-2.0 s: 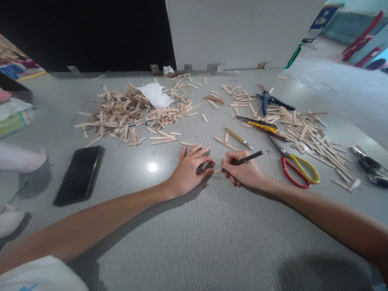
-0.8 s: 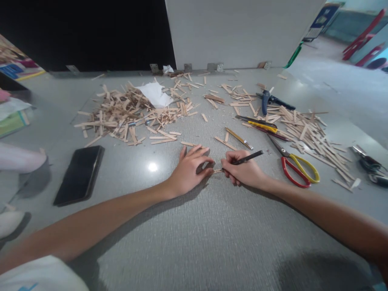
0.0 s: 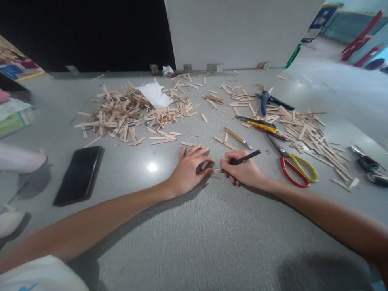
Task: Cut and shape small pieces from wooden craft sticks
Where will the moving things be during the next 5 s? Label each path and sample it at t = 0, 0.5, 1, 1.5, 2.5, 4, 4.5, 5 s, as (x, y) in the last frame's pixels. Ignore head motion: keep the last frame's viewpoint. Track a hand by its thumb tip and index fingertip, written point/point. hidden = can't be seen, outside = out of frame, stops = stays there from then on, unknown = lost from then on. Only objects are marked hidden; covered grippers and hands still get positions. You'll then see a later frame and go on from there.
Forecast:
black pen: (242, 159) (244, 159) (247, 161) (218, 136) (213, 133) stops
slim yellow craft knife: (238, 138) (238, 138) (238, 138) (238, 138) (246, 129) (246, 162) stops
small wooden craft stick: (216, 171) (217, 171) (215, 163) (218, 162) (219, 169) (223, 171) stops
left hand: (212, 169)/(213, 164) (213, 170)/(213, 164) (207, 159)/(211, 165) (209, 167)/(209, 167) (211, 171)/(213, 172) (219, 186)/(226, 172) stops
right hand: (213, 165)/(229, 172) (212, 162)/(229, 170) (215, 158)/(224, 164) (226, 151)/(227, 133) (263, 123)/(257, 127) (218, 158)/(227, 169) stops

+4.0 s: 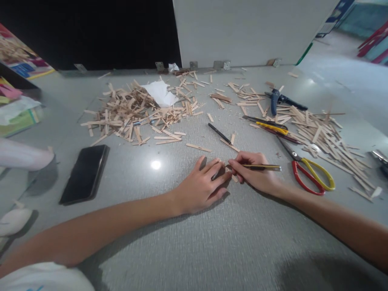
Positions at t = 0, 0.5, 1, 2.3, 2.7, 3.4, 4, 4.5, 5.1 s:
slim yellow craft knife: (256, 167) (255, 166) (255, 167) (254, 170) (254, 170) (253, 173) (253, 179) (257, 181) (254, 175)
left hand: (226, 190)/(233, 175) (226, 189)/(232, 174) (226, 189)/(232, 174) (226, 190)/(233, 174) (226, 191)/(234, 173) (224, 193)/(235, 178) (226, 195)/(236, 180) (226, 195)/(234, 181) (228, 199)/(237, 179)
right hand: (225, 161)/(235, 172) (224, 162)/(233, 171) (225, 162)/(234, 171) (226, 162)/(235, 174) (225, 161)/(235, 174) (227, 162)/(240, 174) (230, 167)/(240, 177) (233, 168)/(243, 180) (230, 162)/(242, 174)

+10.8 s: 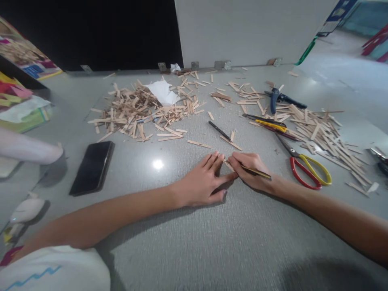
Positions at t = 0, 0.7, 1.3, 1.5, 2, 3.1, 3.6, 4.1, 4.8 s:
slim yellow craft knife: (250, 170) (253, 173) (253, 167) (252, 168) (251, 167) (253, 171) (256, 172) (264, 168) (253, 167)

